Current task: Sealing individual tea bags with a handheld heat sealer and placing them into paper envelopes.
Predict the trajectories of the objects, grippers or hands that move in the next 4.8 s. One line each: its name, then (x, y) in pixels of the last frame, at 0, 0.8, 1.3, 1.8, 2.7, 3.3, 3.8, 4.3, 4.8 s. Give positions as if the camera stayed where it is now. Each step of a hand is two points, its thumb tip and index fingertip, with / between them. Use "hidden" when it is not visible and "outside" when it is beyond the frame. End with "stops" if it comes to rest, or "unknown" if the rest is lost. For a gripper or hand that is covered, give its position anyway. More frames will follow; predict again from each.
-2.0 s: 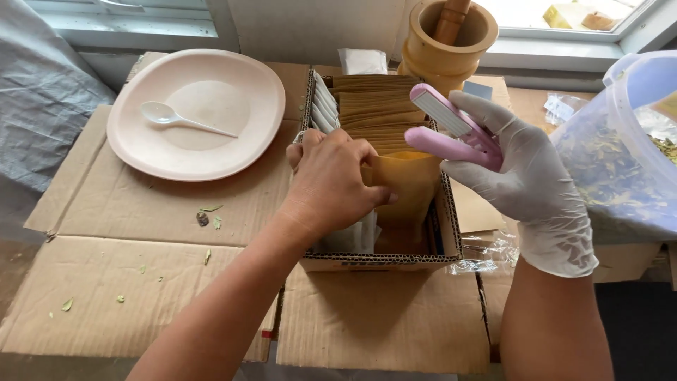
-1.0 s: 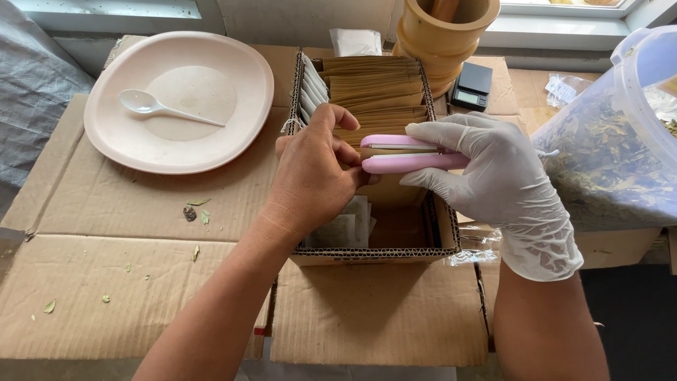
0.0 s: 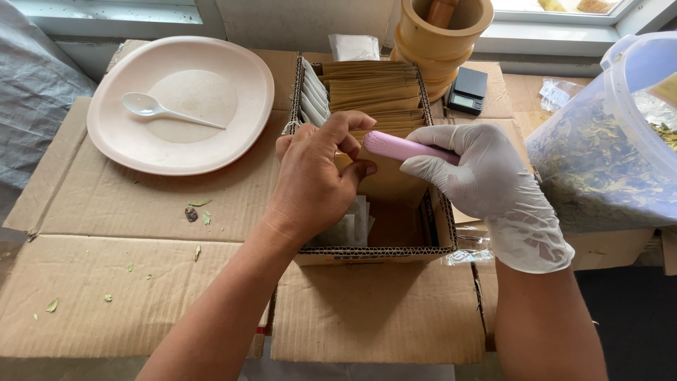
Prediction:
pink handheld heat sealer: (418, 152) (412, 163) (415, 165) (414, 165) (406, 154) (396, 138) (397, 139) (423, 119) (457, 115)
left hand: (367, 167)/(370, 130) (389, 175)/(391, 147) (383, 177)/(393, 145) (382, 175)/(389, 148) (381, 164)/(379, 122) (362, 147)/(365, 102) (365, 151)/(365, 106) (362, 163)/(354, 100) (382, 166)/(379, 107)
right hand: (402, 162)/(400, 154) (400, 171)/(384, 163) (403, 174)/(381, 157) (403, 164)/(391, 168) (411, 149)/(442, 175) (402, 134)/(432, 157) (403, 137)/(438, 156) (437, 123)/(416, 112) (451, 130)/(444, 113)

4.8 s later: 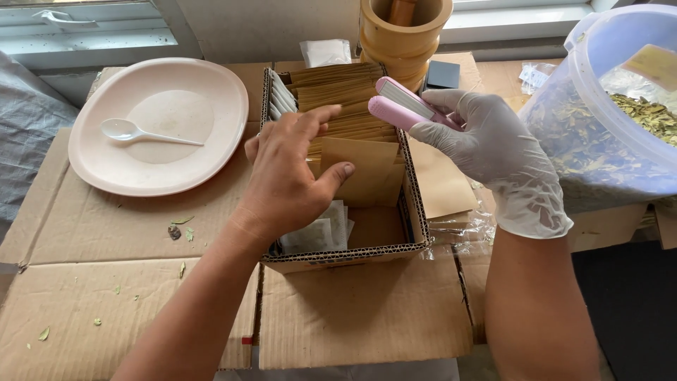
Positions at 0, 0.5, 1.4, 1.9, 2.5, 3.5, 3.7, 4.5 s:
pink handheld heat sealer: (417, 111) (475, 121) (473, 116) (466, 120) (468, 117) (464, 137) stops
brown paper envelope: (360, 171) (360, 171) (360, 171) (360, 171) (360, 171) (344, 138) (349, 161) (349, 178)
left hand: (348, 168)/(339, 111) (481, 162)/(431, 130) (464, 127)/(431, 133) (480, 122)/(436, 131) (500, 123)/(442, 129) (317, 128)/(314, 116) (308, 154)/(298, 116) (315, 168)/(310, 159)
right hand: (413, 127)/(408, 110) (454, 145)/(454, 129) (446, 130)/(431, 110) (430, 128)/(425, 111) (429, 119)/(428, 114) (374, 155)/(366, 109) (371, 147)/(361, 125) (358, 154)/(352, 143)

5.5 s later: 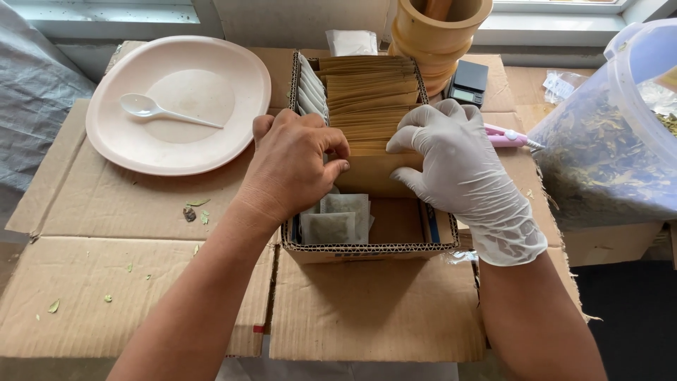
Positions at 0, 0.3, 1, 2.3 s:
left hand: (347, 165)/(344, 165) (348, 167)/(343, 164) (382, 195)/(364, 125) (400, 194)/(351, 114)
right hand: (397, 174)/(392, 151) (397, 177)/(394, 128) (381, 163)/(376, 125) (366, 172)/(367, 117)

